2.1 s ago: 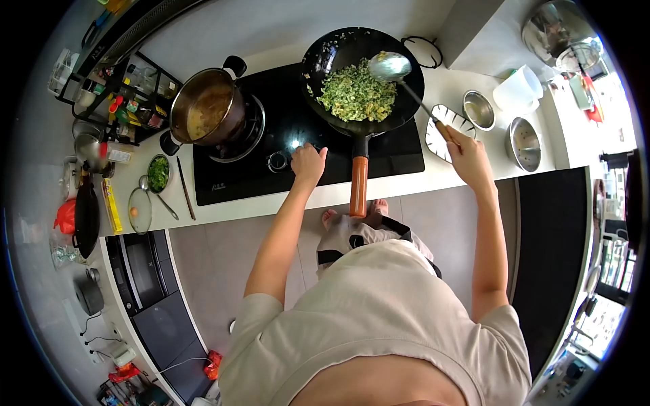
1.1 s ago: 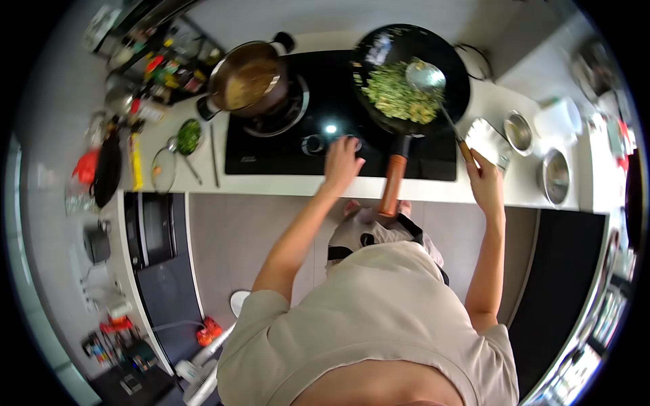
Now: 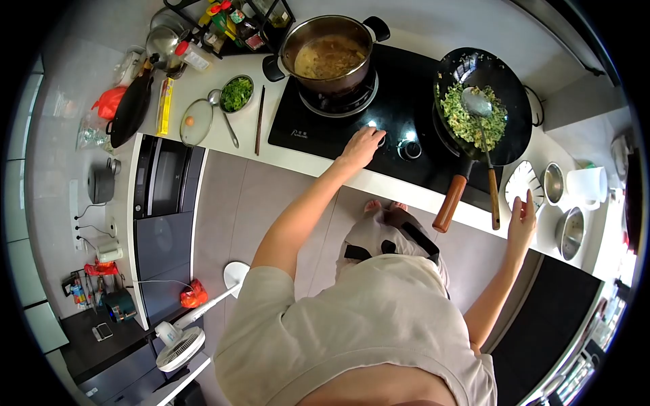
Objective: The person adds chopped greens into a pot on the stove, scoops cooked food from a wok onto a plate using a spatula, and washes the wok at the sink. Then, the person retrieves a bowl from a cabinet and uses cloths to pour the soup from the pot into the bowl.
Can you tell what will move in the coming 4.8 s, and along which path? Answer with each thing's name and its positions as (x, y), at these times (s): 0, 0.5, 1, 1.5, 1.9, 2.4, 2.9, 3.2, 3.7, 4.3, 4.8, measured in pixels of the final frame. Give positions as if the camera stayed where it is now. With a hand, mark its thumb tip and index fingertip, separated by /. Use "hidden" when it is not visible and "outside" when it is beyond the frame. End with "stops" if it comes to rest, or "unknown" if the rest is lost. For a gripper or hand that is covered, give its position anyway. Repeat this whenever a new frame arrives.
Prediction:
small steel bowl: (237, 93) (237, 93) (237, 93) (236, 94) (214, 101) (208, 88) (270, 29) (302, 30) (312, 17) (319, 22) (317, 17)
pair of dark chopsticks: (260, 120) (260, 120) (260, 120) (260, 120) (262, 110) (254, 138) (348, 116) (336, 33) (372, 51) (353, 31) (348, 24)
left hand: (376, 147)/(383, 133) (375, 154)/(375, 134) (248, 125)/(249, 125) (235, 111)/(237, 106) (207, 122)/(209, 115) (198, 111)/(203, 105) (244, 37)/(256, 31) (279, 28)/(289, 20) (284, 21)/outside (289, 21)/outside (286, 20)/outside
right hand: (519, 200)/(529, 191) (526, 174)/(533, 160) (491, 149)/(499, 132) (315, 140)/(313, 122) (251, 148)/(254, 145) (237, 172)/(237, 168) (330, 101)/(324, 95) (346, 31)/(344, 29) (369, 41)/(365, 43) (351, 26)/(349, 30) (357, 25)/(353, 26)

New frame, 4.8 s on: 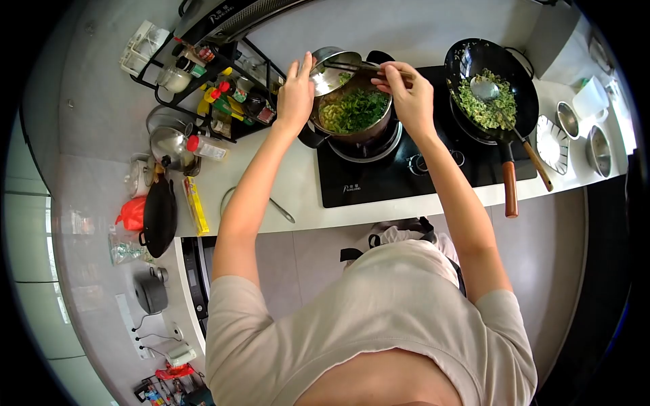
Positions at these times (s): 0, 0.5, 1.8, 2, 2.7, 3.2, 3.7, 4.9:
small steel bowl: (334, 70) (329, 75) (274, 174) (278, 172) (271, 168) stops
pair of dark chopsticks: (368, 68) (377, 77) (369, 98) (365, 81) (368, 104) (372, 77) (360, 114) (275, 174)
left hand: (307, 82)/(308, 54) (305, 86)/(303, 58) (279, 189)/(280, 184) (282, 187)/(283, 181) (283, 183)/(283, 179) (296, 197)/(296, 194) (296, 206)/(294, 202) (352, 202)/(353, 197)
right hand: (390, 68)/(382, 69) (398, 70)/(390, 72) (367, 79)/(371, 84) (359, 65)/(362, 70) (364, 89)/(371, 95) (374, 63)/(376, 66) (371, 107)/(370, 108) (457, 167)/(456, 146)

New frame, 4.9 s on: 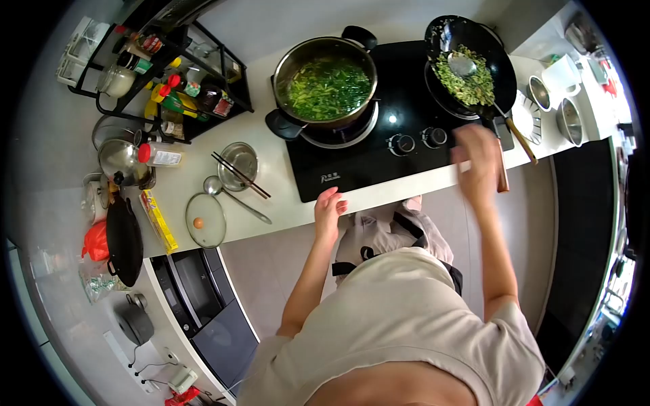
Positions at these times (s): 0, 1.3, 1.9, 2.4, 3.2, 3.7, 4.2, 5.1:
black wok with wooden handle: (470, 67) (486, 72) (486, 73) (484, 73) (482, 70) (483, 72) (481, 72) (476, 70)
metal spatula with wooden handle: (497, 107) (504, 103) (516, 99) (514, 114) (496, 90) (512, 104) (502, 75) (501, 108)
left hand: (337, 195)/(336, 189) (501, 154)/(504, 160) (501, 154)/(504, 161) (501, 155)/(504, 162) (501, 154)/(504, 161) (501, 155)/(504, 162) (500, 156)/(504, 162) (487, 155)/(504, 163)
right hand: (459, 152)/(460, 131) (547, 131)/(529, 115) (543, 142)/(541, 123) (548, 159)/(547, 141) (528, 122)/(521, 108) (542, 144)/(530, 135) (535, 100)/(527, 101) (537, 132)/(530, 128)

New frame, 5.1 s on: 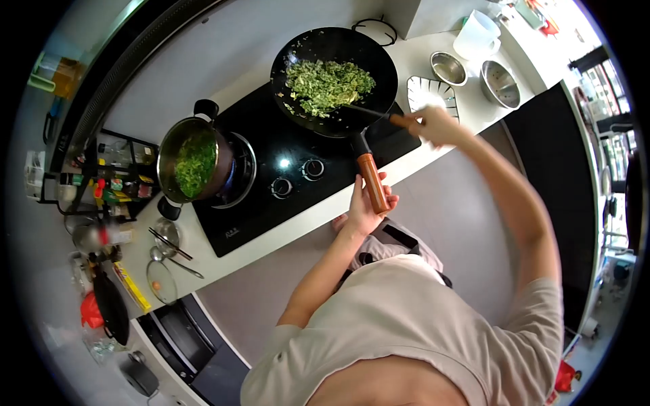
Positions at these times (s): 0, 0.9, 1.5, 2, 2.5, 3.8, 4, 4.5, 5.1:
metal spatula with wooden handle: (372, 113) (415, 108) (474, 112) (456, 124) (458, 128) (385, 101) (406, 93) (464, 120) (470, 115)
left hand: (357, 175)/(383, 176) (426, 116)/(428, 117) (421, 129)/(421, 130) (357, 194)/(359, 189) (360, 178)/(378, 173) (379, 167)/(379, 167) stops
right hand: (413, 126)/(408, 124) (458, 137)/(448, 120) (506, 151)/(501, 137) (478, 154)/(469, 148) (486, 164)/(473, 160) (426, 123)/(419, 111) (454, 127)/(446, 114) (487, 158)/(486, 144) (488, 157)/(487, 142)

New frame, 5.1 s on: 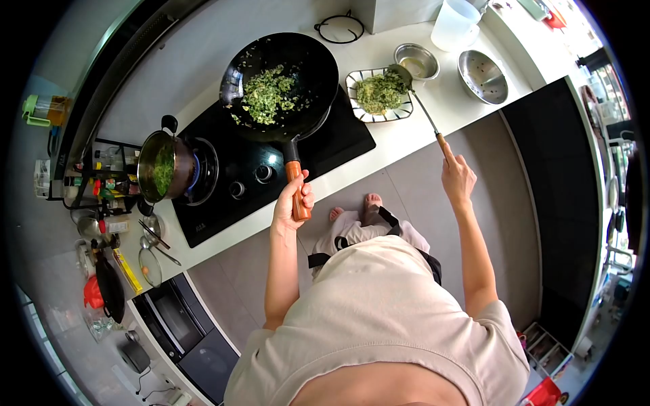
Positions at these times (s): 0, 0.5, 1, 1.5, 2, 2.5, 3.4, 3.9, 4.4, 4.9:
black wok with wooden handle: (279, 87) (279, 88) (278, 88) (277, 88) (277, 88) (278, 88) (279, 88) (324, 65) (343, 55) (336, 49)
metal spatula with wooden handle: (426, 114) (422, 108) (330, 67) (267, 104) (278, 90) (281, 106) (306, 83) (382, 107) (413, 115) (421, 122)
left hand: (298, 176)/(305, 174) (298, 176)/(305, 174) (300, 177)/(306, 175) (302, 177)/(306, 176) (300, 176)/(305, 175) (302, 176)/(307, 175) (311, 190)/(307, 181) (345, 181)/(339, 170) (366, 169)/(357, 159) (357, 166)/(348, 159)
right hand: (448, 161)/(446, 144) (451, 155)/(443, 138) (377, 96)/(365, 77) (331, 108)/(298, 101) (335, 94)/(298, 90) (343, 110)/(314, 97) (352, 114)/(332, 91) (419, 152)/(409, 128) (447, 162)/(437, 137) (453, 170)/(444, 146)

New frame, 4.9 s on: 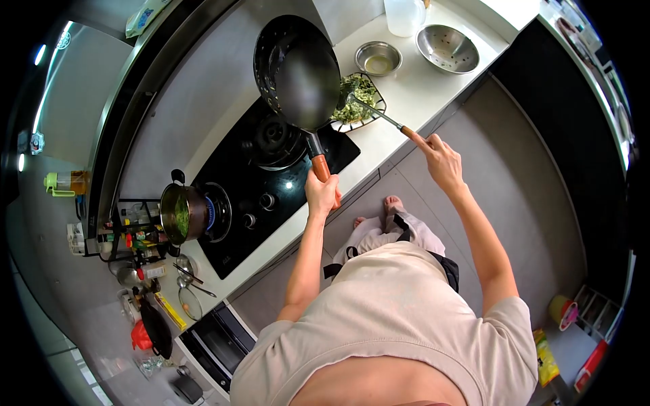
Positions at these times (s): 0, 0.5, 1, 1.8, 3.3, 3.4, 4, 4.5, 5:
black wok with wooden handle: (297, 74) (291, 70) (298, 70) (296, 68) (432, 92) (498, 107) hidden hidden hidden
metal spatula with wooden handle: (385, 117) (375, 100) (387, 113) (392, 115) (513, 147) (546, 168) hidden hidden hidden
left hand: (335, 176)/(327, 171) (328, 177)/(321, 170) (330, 180)/(323, 170) (328, 175)/(321, 167) (447, 222)/(439, 210) (489, 231)/(484, 218) (613, 217)/(611, 211) unknown
right hand: (432, 153)/(414, 132) (413, 136)/(405, 115) (430, 151)/(419, 133) (441, 145)/(427, 129) (528, 210)/(520, 192) (552, 221)/(545, 203) (621, 247)/(621, 243) unknown

